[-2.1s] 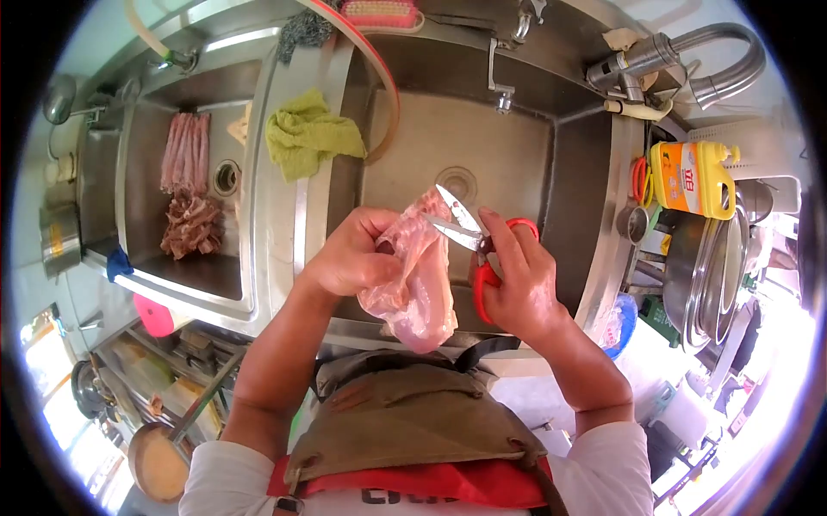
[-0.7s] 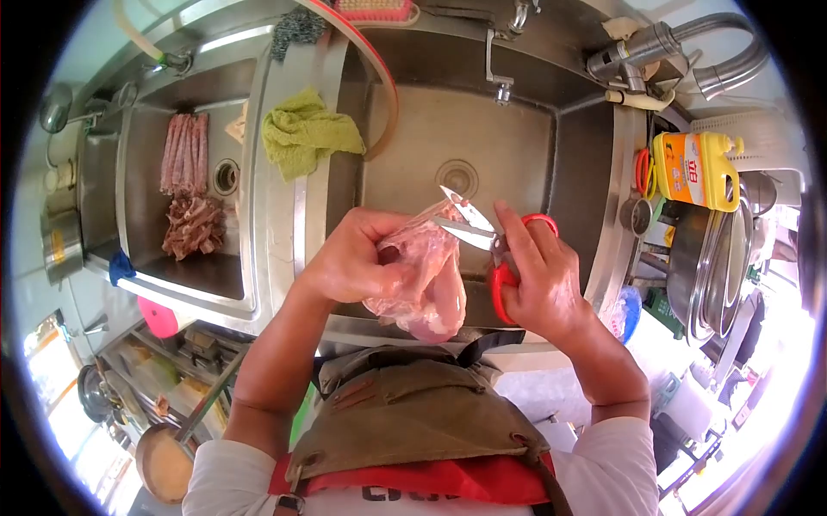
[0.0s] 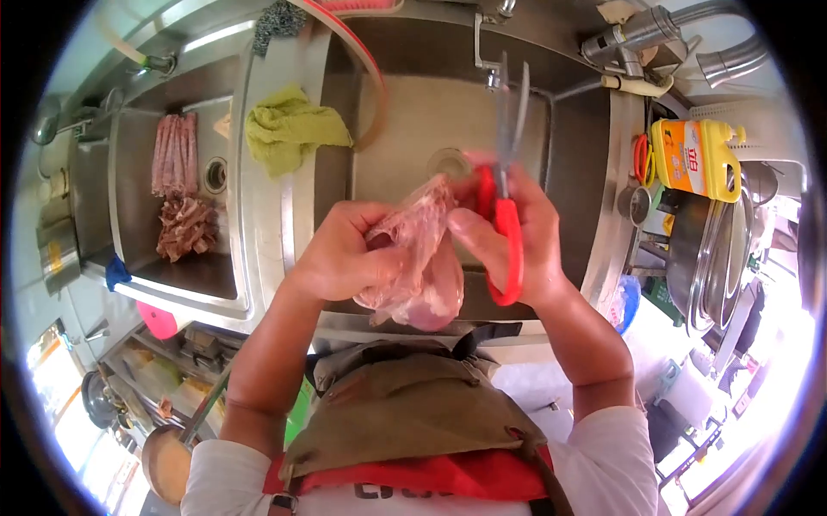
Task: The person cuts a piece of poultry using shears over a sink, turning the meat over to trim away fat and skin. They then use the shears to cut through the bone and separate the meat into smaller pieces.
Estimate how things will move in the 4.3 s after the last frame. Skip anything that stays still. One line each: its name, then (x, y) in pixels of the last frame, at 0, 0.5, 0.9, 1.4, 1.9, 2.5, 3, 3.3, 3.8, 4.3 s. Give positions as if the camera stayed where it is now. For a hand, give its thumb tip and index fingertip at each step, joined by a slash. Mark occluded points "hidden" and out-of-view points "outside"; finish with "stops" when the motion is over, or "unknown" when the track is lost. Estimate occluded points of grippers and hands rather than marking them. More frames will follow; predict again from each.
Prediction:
raw poultry leg: (419, 258) (407, 245) (404, 221) (390, 213) (389, 207) (393, 216) (397, 224) (398, 223) (406, 223) (403, 208)
red-handled kitchen shears: (503, 187) (476, 173) (470, 239) (456, 236) (457, 231) (452, 228) (453, 236) (452, 231) (474, 208) (464, 215)
left hand: (405, 256)/(417, 236) (392, 232)/(405, 223) (392, 208)/(398, 205) (390, 207)/(388, 198) (390, 208)/(388, 198) (390, 212)/(391, 204) (389, 218)/(392, 213) (394, 216)/(395, 207) (401, 208)/(399, 212) (413, 212)/(407, 202)
right hand: (454, 217)/(466, 158) (463, 190)/(454, 175) (465, 233)/(467, 233) (455, 255)/(433, 265) (457, 244)/(432, 263) (454, 241)/(425, 258) (454, 247)/(429, 267) (453, 247)/(424, 258) (462, 212)/(459, 213) (453, 210)/(456, 206)

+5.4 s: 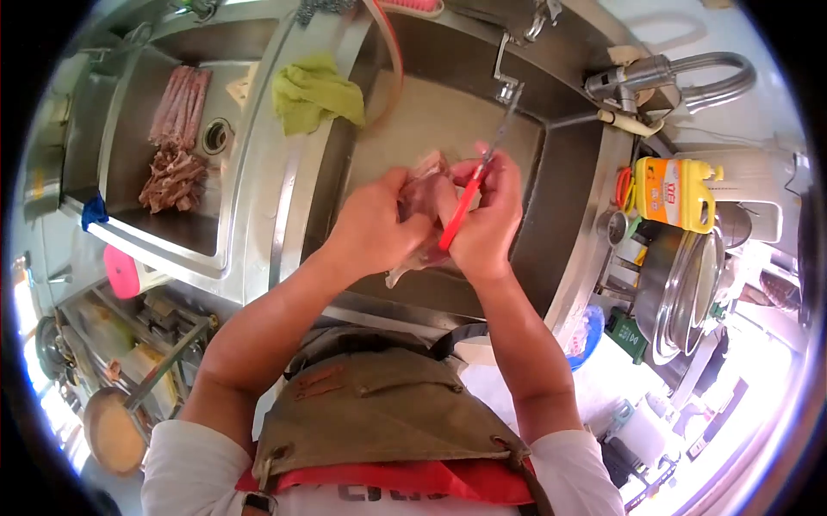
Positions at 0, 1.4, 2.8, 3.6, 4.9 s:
raw poultry leg: (426, 206) (392, 274) (407, 224) (407, 224) (408, 194)
red-handled kitchen shears: (479, 172) (507, 201) (499, 183) (492, 166) (466, 164)
left hand: (424, 215)/(407, 195) (389, 285)/(381, 244) (398, 255)/(381, 224) (391, 228)/(389, 214) (405, 191)/(392, 182)
right hand: (441, 179)/(473, 147) (442, 235)/(473, 176) (457, 202)/(490, 166) (445, 189)/(471, 146) (439, 180)/(441, 160)

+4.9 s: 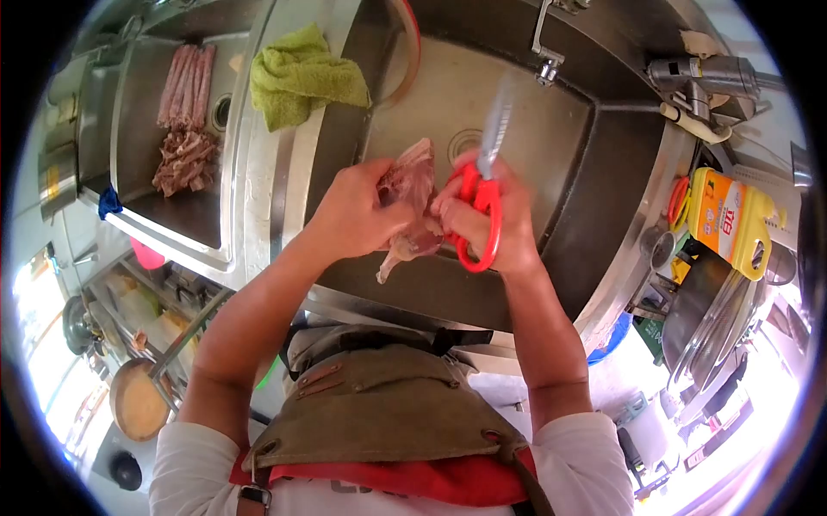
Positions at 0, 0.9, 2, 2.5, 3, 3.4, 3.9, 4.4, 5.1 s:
raw poultry leg: (411, 206) (410, 234) (380, 286) (369, 294) (377, 292) (392, 285) (390, 281) (394, 284) (399, 280)
red-handled kitchen shears: (485, 177) (484, 193) (520, 169) (520, 176) (520, 247) (485, 280) (493, 285) (502, 292) (503, 293)
left hand: (406, 206)/(394, 189) (418, 200)/(423, 210) (402, 261)/(422, 249) (395, 260)/(426, 264) (380, 271)/(400, 263) (397, 285)/(409, 256) (398, 281)/(405, 250) (399, 285)/(383, 260) (402, 280)/(395, 253)
right hand: (445, 201)/(453, 168) (471, 198)/(477, 177) (440, 235)/(462, 145) (475, 216)/(463, 151) (476, 300)/(480, 201) (484, 312)/(486, 246) (499, 301)/(490, 260) (471, 324)/(480, 260) (478, 311)/(488, 255)

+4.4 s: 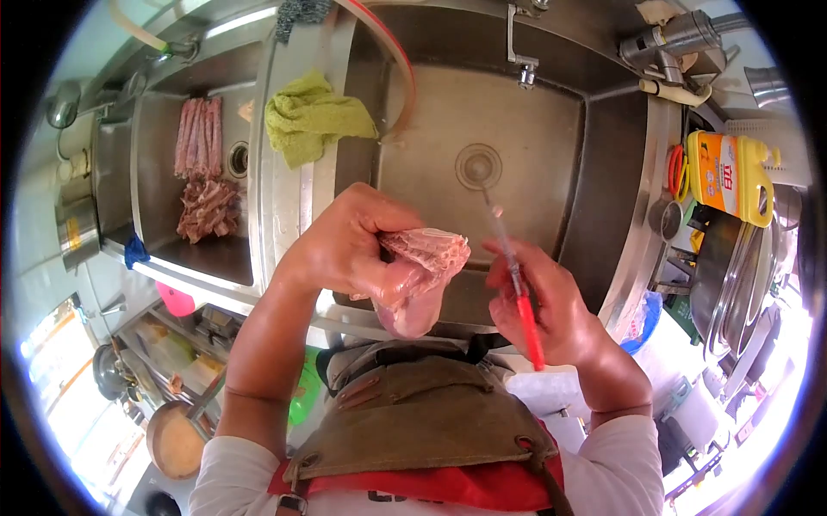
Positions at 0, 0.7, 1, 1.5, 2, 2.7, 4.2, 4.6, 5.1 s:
raw poultry leg: (419, 277) (423, 275) (427, 279) (434, 275) (425, 282) (426, 272) (426, 218) (418, 215) (447, 247)
red-handled kitchen shears: (516, 275) (517, 276) (494, 266) (491, 262) (477, 254) (484, 251) (504, 202) (487, 222) (476, 265)
left hand: (423, 275)/(407, 260) (424, 272)/(417, 255) (430, 262)/(432, 259) (448, 255)/(446, 253) (430, 251)/(441, 240) (429, 251)/(437, 249) (436, 207)/(418, 202) (414, 217)/(405, 215) (415, 257)/(426, 233)
right hand: (494, 309)/(491, 248) (499, 298)/(497, 243) (492, 286)/(494, 227) (470, 287)/(471, 226) (475, 269)/(486, 208) (475, 269)/(478, 211) (504, 211)/(507, 207) (483, 227)/(490, 217) (472, 223)/(454, 225)

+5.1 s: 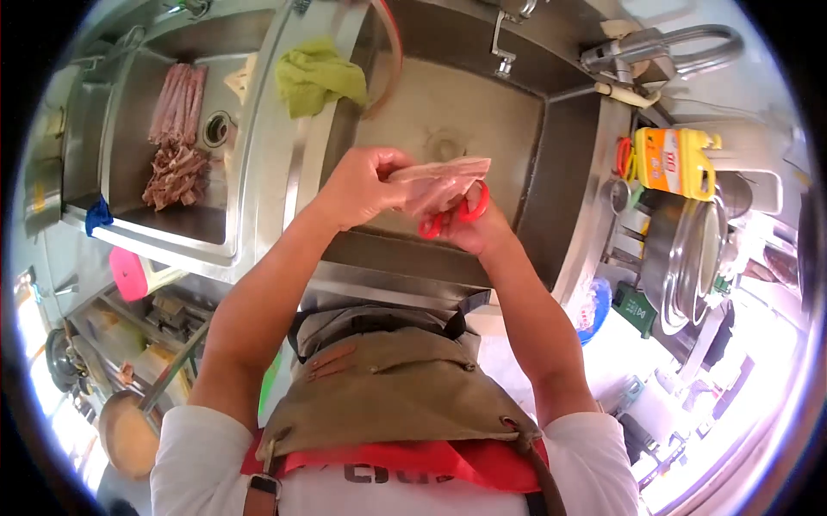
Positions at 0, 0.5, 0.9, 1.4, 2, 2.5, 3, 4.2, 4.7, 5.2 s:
raw poultry leg: (437, 184) (451, 235) (477, 240) (596, 255) (555, 237) (476, 264) (487, 183) (459, 254) (474, 255) (491, 274)
red-handled kitchen shears: (455, 213) (456, 289) (480, 283) (567, 274) (610, 218) (596, 195) (563, 178) (511, 358) (511, 343) (505, 323)
left hand: (409, 190)/(418, 173) (386, 231)/(418, 188) (467, 260)/(454, 209) (569, 294)/(571, 236) (552, 275)/(550, 232) (453, 280)/(466, 222) (493, 244)/(477, 190) (377, 257)/(430, 253) (393, 253)/(445, 265) (416, 278)/(462, 253)
right hand: (453, 175)/(436, 178) (473, 238)/(440, 231) (494, 244)/(464, 232) (599, 237)/(571, 221) (583, 235)/(584, 186) (563, 207)/(569, 156) (537, 176)/(524, 153) (509, 390)/(487, 354) (511, 377)/(487, 341) (505, 359)/(481, 320)

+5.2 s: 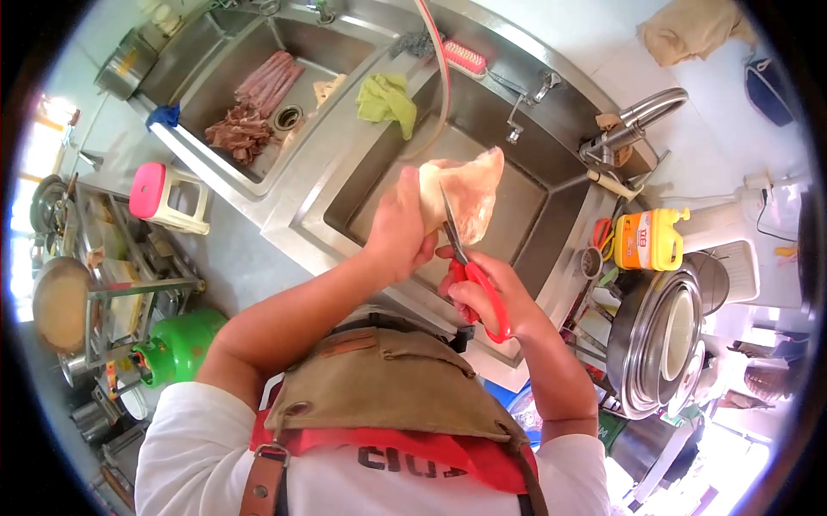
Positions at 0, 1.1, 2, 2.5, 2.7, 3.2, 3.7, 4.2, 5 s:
raw poultry leg: (459, 193) (449, 186) (455, 189) (447, 172) (450, 173) (454, 181) (462, 187) (453, 168) (451, 165)
red-handled kitchen shears: (463, 261) (458, 234) (528, 204) (473, 284) (475, 278) (476, 267) (482, 258) (479, 242) (478, 229)
left hand: (413, 166)/(444, 180) (414, 170)/(432, 180) (439, 198)/(450, 164) (428, 180)/(438, 147) (428, 187)/(437, 152) (428, 202)/(430, 188) (430, 212)/(439, 209) (432, 212)/(439, 209) (430, 196)/(437, 192)
right hand: (456, 292)/(443, 260) (447, 250)/(438, 248) (501, 216)/(509, 184) (470, 312)/(452, 292) (472, 305)/(454, 290) (472, 293)/(456, 275) (475, 289)/(459, 262) (471, 273)/(455, 245) (463, 241)/(451, 239)

